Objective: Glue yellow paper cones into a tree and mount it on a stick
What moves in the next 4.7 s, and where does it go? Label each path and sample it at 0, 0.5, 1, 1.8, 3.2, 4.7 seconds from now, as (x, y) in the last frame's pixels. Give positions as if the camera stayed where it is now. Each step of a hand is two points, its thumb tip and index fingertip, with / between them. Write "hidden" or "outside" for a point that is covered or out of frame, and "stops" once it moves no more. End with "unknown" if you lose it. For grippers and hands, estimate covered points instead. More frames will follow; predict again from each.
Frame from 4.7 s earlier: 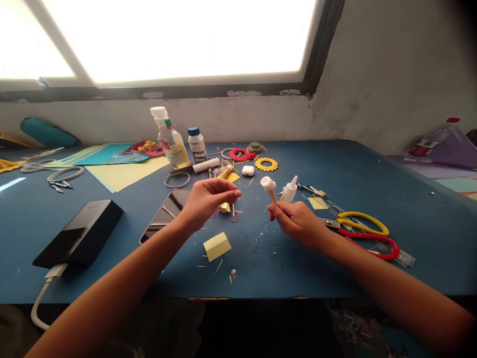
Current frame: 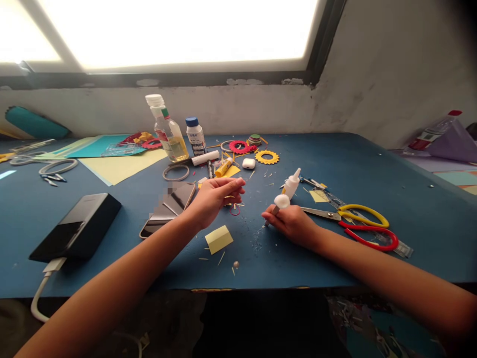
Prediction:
wooden craft stick with white cap: (276, 210) (279, 203) (280, 202) (274, 202) (287, 191) (279, 194)
left hand: (245, 180)/(245, 184) (245, 180)/(245, 184) (243, 176)/(245, 182) (252, 194)/(250, 193) (260, 227)/(261, 230) (261, 213)/(260, 216)
right hand: (267, 210)/(269, 217) (267, 212)/(272, 218) (267, 212)/(272, 219) (264, 209)/(269, 219) (278, 190)/(276, 203) (266, 197)/(268, 210)

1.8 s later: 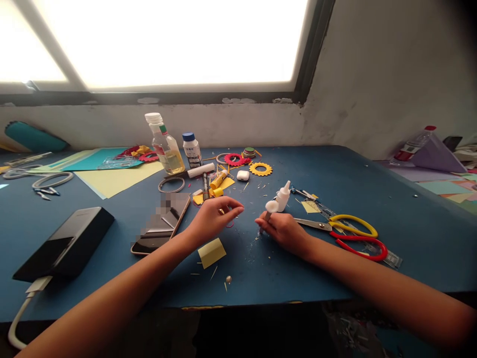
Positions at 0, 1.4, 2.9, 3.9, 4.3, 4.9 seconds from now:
wooden craft stick with white cap: (267, 215) (279, 204) (271, 207) (279, 207) (274, 208) (266, 215)
left hand: (245, 207)/(243, 206) (254, 241)/(255, 243) (254, 226)/(253, 229) (254, 224)/(252, 229) (254, 228)/(252, 232) (243, 212)/(238, 217)
right hand: (257, 222)/(263, 232) (270, 203)/(269, 216) (258, 210)/(261, 223) (265, 219)/(265, 226) (266, 220)/(269, 224) (258, 222)/(259, 228)

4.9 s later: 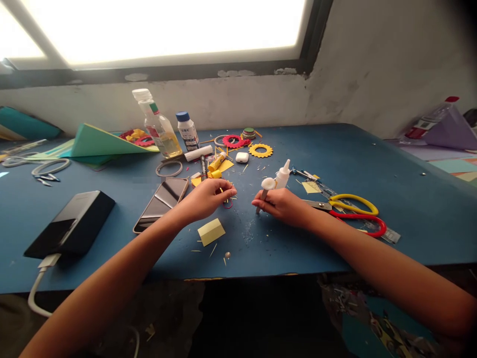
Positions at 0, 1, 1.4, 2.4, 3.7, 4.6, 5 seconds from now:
wooden craft stick with white cap: (264, 195) (267, 192) (267, 199) (268, 200) (252, 216) (254, 230) (256, 227)
left hand: (240, 192)/(235, 198) (234, 187)/(232, 194) (223, 176)/(221, 182) (215, 176)/(213, 179) (216, 179)/(218, 177) (211, 174)/(212, 167) (217, 174)/(215, 172)
right hand: (255, 202)/(257, 208) (257, 201)/(260, 208) (258, 202)/(263, 210) (256, 204)/(260, 209) (239, 230)/(244, 234) (242, 234)/(247, 236) (245, 233)/(247, 235)

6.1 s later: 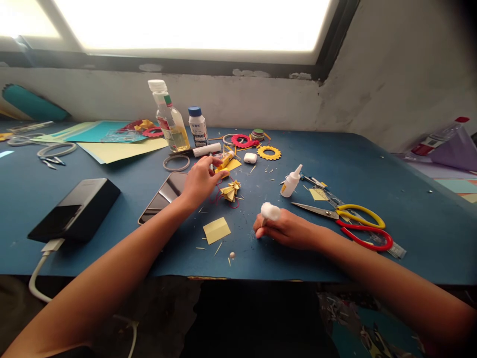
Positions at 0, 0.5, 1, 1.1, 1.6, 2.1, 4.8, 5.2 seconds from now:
wooden craft stick with white cap: (265, 220) (265, 225) (262, 223) (266, 221) (258, 227) (264, 218) (265, 213) (259, 219)
left hand: (227, 172)/(222, 166) (227, 171)/(223, 166) (227, 171)/(222, 166) (227, 171)/(222, 166) (226, 172)/(223, 167) (224, 171)/(224, 169) (206, 299)/(225, 306) (215, 256)/(206, 277)

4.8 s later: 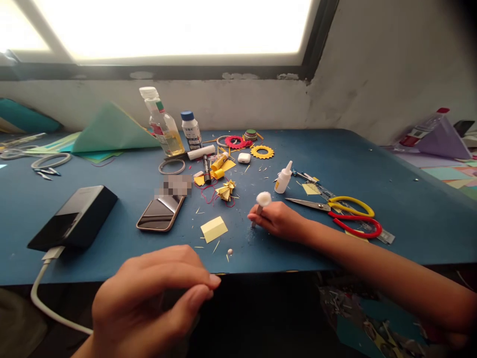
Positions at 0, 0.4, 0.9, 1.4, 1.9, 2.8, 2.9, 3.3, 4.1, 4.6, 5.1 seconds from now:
wooden craft stick with white cap: (259, 210) (253, 216) (309, 174) (332, 185) (369, 229) (322, 197) (317, 190) (297, 168) (294, 199) (312, 193) (327, 187)
left hand: (202, 289)/(218, 292) (212, 253)/(204, 274) unknown
right hand: (248, 224)/(252, 230) (245, 229)/(249, 234) (295, 180)/(290, 193) (326, 182)/(314, 196) (332, 237)/(312, 236) (299, 199)/(290, 210) (293, 191)/(285, 203) (276, 174)/(272, 188) (270, 211)/(267, 212) (278, 207)/(274, 203) (287, 196)/(282, 192)

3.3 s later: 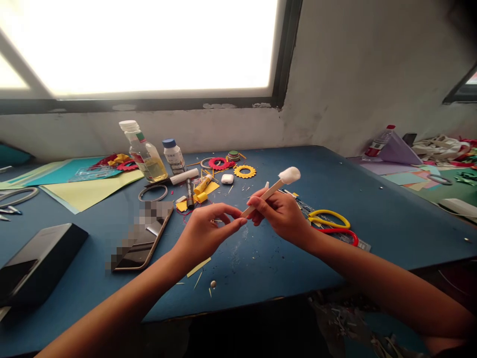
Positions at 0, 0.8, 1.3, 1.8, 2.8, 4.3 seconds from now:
wooden craft stick with white cap: (270, 192) (273, 221) (288, 215) (300, 208) (274, 220) (251, 228)
left hand: (247, 220)/(243, 220) (244, 233)/(244, 240) (239, 217)/(246, 226) (226, 204)/(235, 210) (226, 240)/(229, 236) (219, 207)/(230, 211)
right hand: (250, 201)/(249, 212) (251, 235)/(249, 236) (256, 232)/(253, 227) (264, 219)/(260, 215) (249, 237)/(246, 238) (243, 244)/(260, 252)

